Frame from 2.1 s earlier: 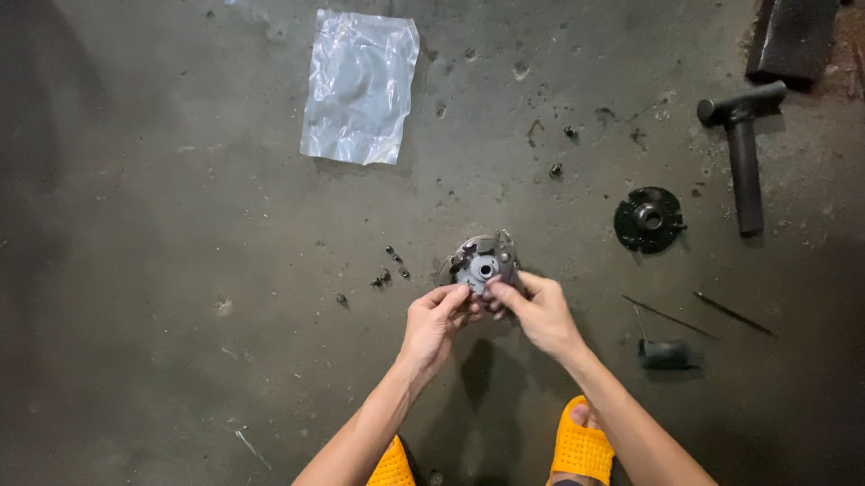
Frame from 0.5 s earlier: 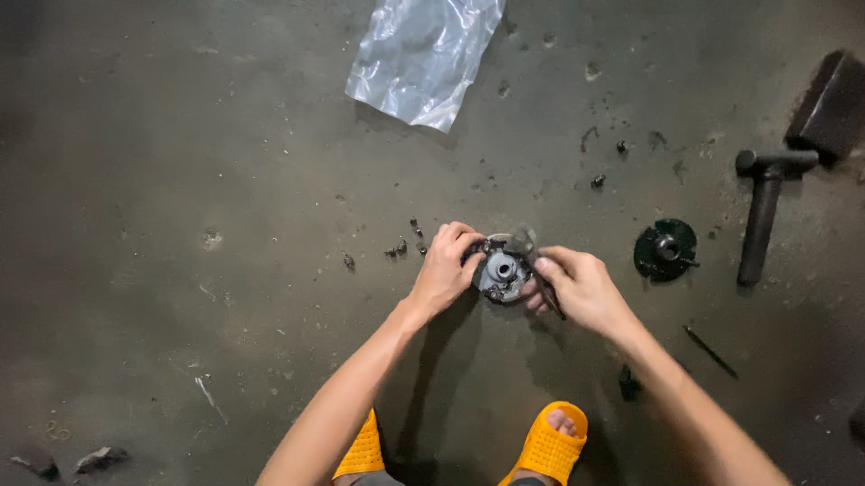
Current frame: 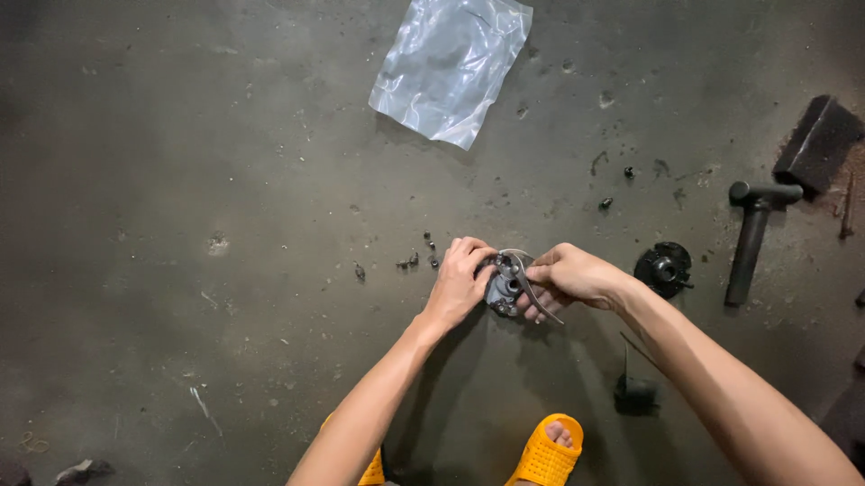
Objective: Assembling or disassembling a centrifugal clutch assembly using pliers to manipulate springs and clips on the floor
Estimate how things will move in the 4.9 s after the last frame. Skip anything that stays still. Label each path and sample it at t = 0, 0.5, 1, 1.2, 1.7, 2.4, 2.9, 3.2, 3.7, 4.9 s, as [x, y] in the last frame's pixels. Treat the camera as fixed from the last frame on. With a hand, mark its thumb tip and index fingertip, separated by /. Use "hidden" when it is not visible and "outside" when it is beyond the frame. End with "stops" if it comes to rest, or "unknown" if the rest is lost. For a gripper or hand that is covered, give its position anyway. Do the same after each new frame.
silver centrifugal clutch assembly: [510, 285] [509, 289] [512, 289] [513, 289] [515, 278] [504, 240] [520, 249] [520, 249] [516, 248] [505, 248]
metal pliers: [528, 288] [535, 284] [539, 285] [541, 287] [558, 250] [595, 290] stops
small black rubber dampers: [431, 247] [431, 247] [431, 247] [431, 247] [431, 247] [431, 247] [431, 247] [464, 254] hidden hidden
left hand: [494, 269]/[498, 257] [493, 273]/[497, 262] [496, 271]/[500, 261] [496, 272]/[500, 264] [491, 271]/[484, 251] [503, 269]/[507, 265] [396, 220]/[404, 210] [412, 219]/[410, 212] [481, 254]/[487, 249] [446, 274]/[455, 263]
right hand: [530, 270]/[524, 283] [528, 268]/[531, 286] [530, 266]/[535, 288] [526, 266]/[538, 294] [575, 260]/[564, 271] [531, 221]/[552, 214] [441, 250]/[445, 234] [459, 257]/[458, 252] [524, 231]/[525, 227] [466, 200]/[466, 194]

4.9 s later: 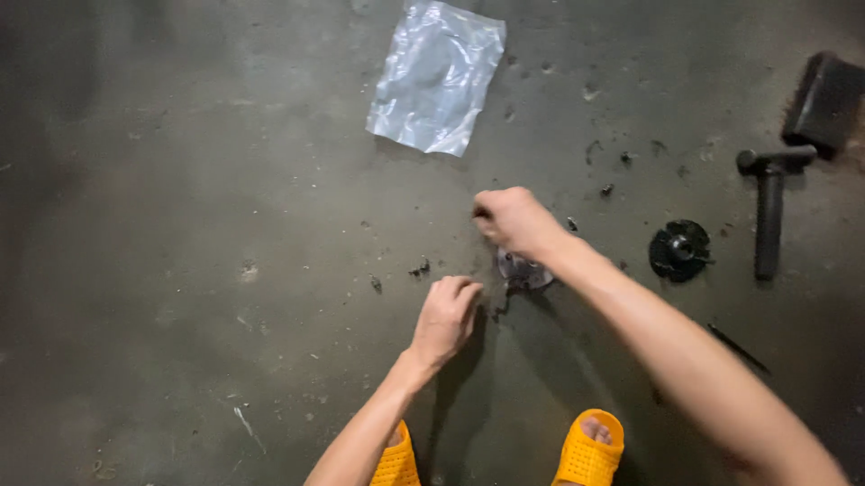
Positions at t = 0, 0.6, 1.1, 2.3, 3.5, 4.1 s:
silver centrifugal clutch assembly: [527, 267] [538, 255] [534, 261] [540, 260] stops
left hand: [473, 299]/[480, 288] [473, 304]/[485, 295] [400, 298]/[409, 288] [520, 273]/[532, 257] [518, 278]/[524, 271] [519, 261]/[535, 250]
right hand: [483, 226]/[482, 219] [550, 277]/[552, 272] [539, 283]/[545, 283] [556, 282]/[555, 275] [543, 282]/[551, 278] [582, 269]/[590, 248]

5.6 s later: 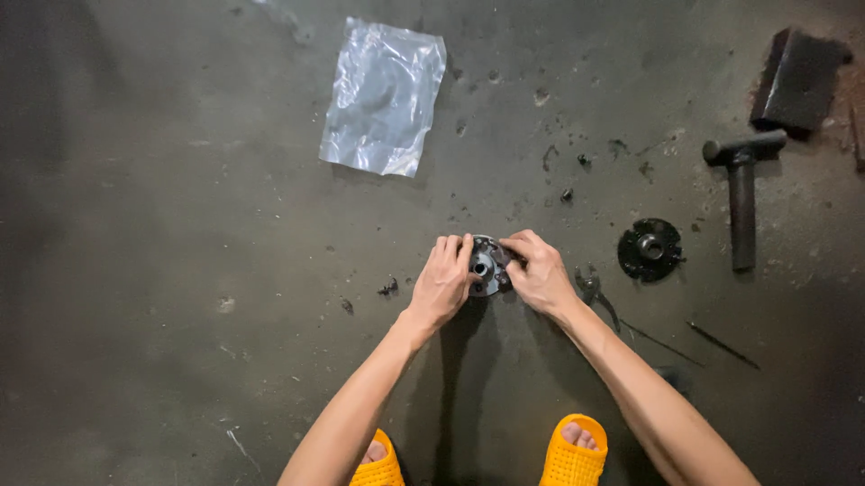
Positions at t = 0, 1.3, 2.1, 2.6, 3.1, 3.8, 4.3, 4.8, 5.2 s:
silver centrifugal clutch assembly: [481, 266] [487, 269] [477, 246] stops
metal pliers: [595, 294] [595, 294] [673, 241] [466, 330] [451, 355] [453, 354] [472, 349] [516, 324] [514, 317]
small dark spring clip: [385, 290] [385, 290] [371, 275] [374, 297] [426, 338] [429, 343] [457, 332] [480, 263] [484, 264]
left hand: [478, 280]/[469, 238] [474, 305]/[473, 242] [372, 285]/[368, 266] [368, 299]/[364, 280] [444, 354]/[440, 330] [445, 361]/[445, 340] [457, 339]/[459, 326] [475, 264]/[477, 265] [483, 263]/[481, 265]
right hand: [514, 264]/[499, 244] [521, 267]/[507, 250] [647, 241]/[687, 220] [472, 343]/[463, 347] [470, 379]/[486, 394] [455, 377]/[474, 389] [472, 361]/[483, 381] [516, 329]/[495, 329] [511, 325]/[495, 327]

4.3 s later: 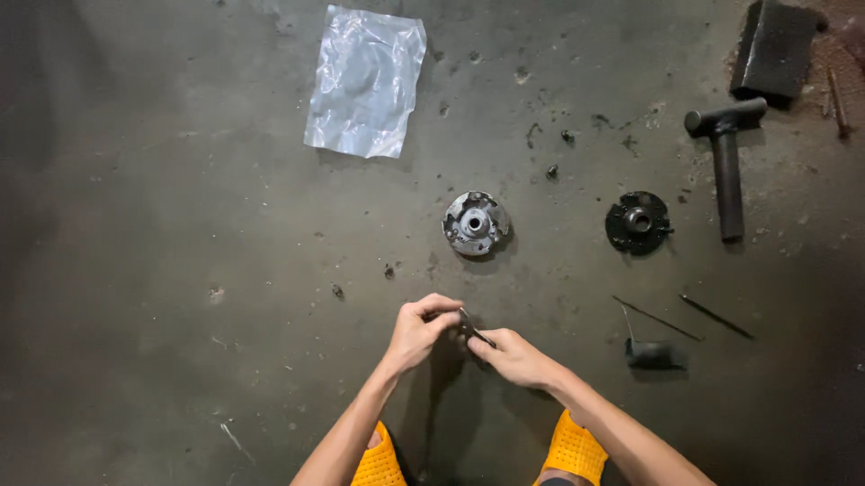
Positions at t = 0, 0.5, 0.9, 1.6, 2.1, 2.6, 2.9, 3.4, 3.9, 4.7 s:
silver centrifugal clutch assembly: [476, 224] [471, 223] [475, 224] [468, 220] [462, 205] [462, 205] [462, 205] [462, 205] [462, 205] [469, 216]
metal pliers: [474, 332] [517, 306] [515, 299] [506, 192] [525, 273] [462, 299] [459, 295] [468, 298] [470, 305] [509, 277]
small dark spring clip: [458, 313] [477, 243] [481, 243] hidden hidden hidden hidden hidden hidden hidden
small dark spring clip: [389, 271] [389, 271] [389, 271] [389, 271] [405, 266] [420, 262] [437, 280] [445, 286] [452, 291] [471, 233]
left hand: [459, 321]/[460, 309] [474, 246]/[475, 246] [481, 244]/[479, 246] [460, 266]/[436, 241] [397, 242]/[374, 230] [419, 270]/[420, 252] [443, 293]/[441, 273] [458, 303]/[458, 288] [461, 309]/[460, 288] [471, 238]/[470, 237]
right hand: [475, 343]/[487, 362] [516, 310]/[497, 313] [511, 306]/[496, 310] [502, 211]/[505, 221] [506, 278]/[507, 275] [469, 306]/[452, 310] [471, 307]/[474, 327] [469, 311]/[483, 326] [467, 320]/[480, 337] [503, 285]/[492, 301]

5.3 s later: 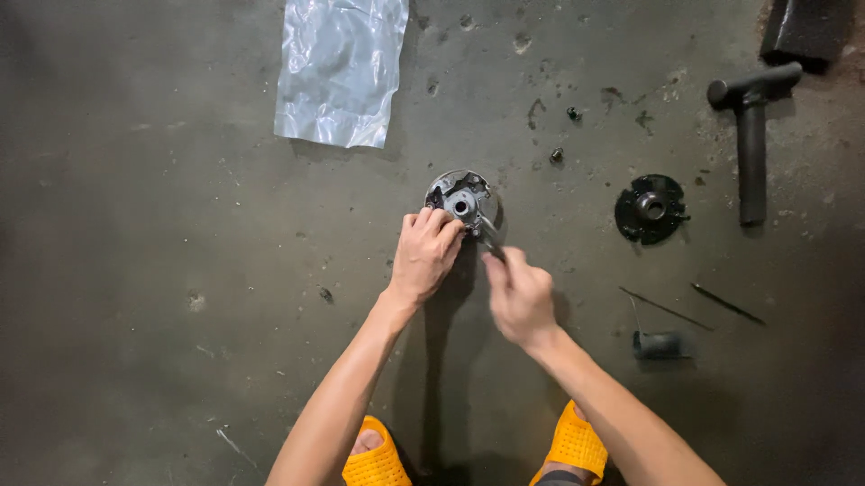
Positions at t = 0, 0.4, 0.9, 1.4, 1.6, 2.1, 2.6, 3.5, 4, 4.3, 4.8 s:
silver centrifugal clutch assembly: [461, 204] [451, 203] [438, 186] [438, 186] [438, 186] [438, 186] [438, 186] [438, 186] [444, 197] stops
metal pliers: [492, 242] [479, 188] [482, 306] [416, 324] [428, 314] [437, 324] [447, 346] [456, 328] [500, 272] [487, 264] [458, 223]
small dark spring clip: [326, 294] [326, 294] [258, 228] [339, 266] [375, 258] [404, 258] [424, 280] [429, 273] [439, 218] [447, 219] hidden
left hand: [463, 230]/[462, 231] [441, 256]/[412, 229] [276, 218]/[271, 208] [355, 265]/[342, 255] [372, 260]/[370, 247] [405, 265]/[398, 246] [428, 294]/[433, 279] [426, 279]/[431, 270] [439, 222]/[439, 223] stops
right hand: [496, 255]/[487, 261] [484, 200]/[484, 217] [504, 261]/[503, 255] [445, 294]/[434, 291] [448, 284]/[439, 287] [459, 296]/[451, 298] [453, 307]/[476, 325] [458, 317]/[467, 340] [494, 275]/[480, 282] [485, 273]/[474, 281] [476, 248]/[469, 249]

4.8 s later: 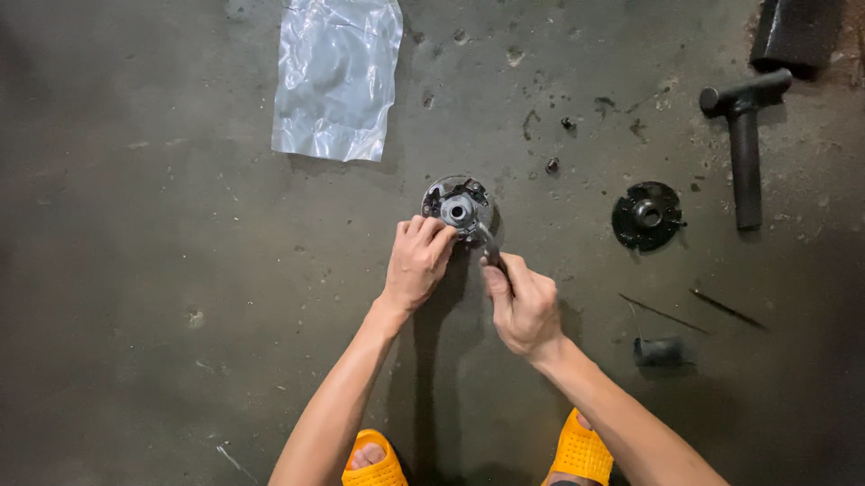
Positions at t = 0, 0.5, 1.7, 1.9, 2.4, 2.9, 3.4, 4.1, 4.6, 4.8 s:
silver centrifugal clutch assembly: [457, 211] [468, 207] [455, 246] [462, 255] [482, 254] [481, 255] [481, 255] [475, 261] [475, 269] [490, 265]
metal pliers: [491, 248] [502, 267] [484, 333] stops
thin metal hook rod: [665, 315] [665, 315] [479, 238] [482, 246] [472, 269] [464, 269] [460, 270] [450, 274] hidden hidden
left hand: [452, 236]/[454, 235] [459, 235]/[454, 213] [413, 261]/[399, 226] [440, 264]/[424, 226] [463, 262]/[453, 234] [460, 260]/[455, 233] [462, 261]/[454, 236] [459, 263]/[451, 248] [460, 250]/[456, 243] [477, 292]/[493, 225]
right hand: [489, 263]/[481, 263] [511, 293]/[513, 272] [505, 237]/[517, 243] [512, 243]/[521, 247] [498, 285]/[496, 285] [488, 289]/[478, 287] [485, 285]/[476, 282] [475, 274]/[471, 277] [439, 226]/[447, 226] [556, 235]/[562, 240]

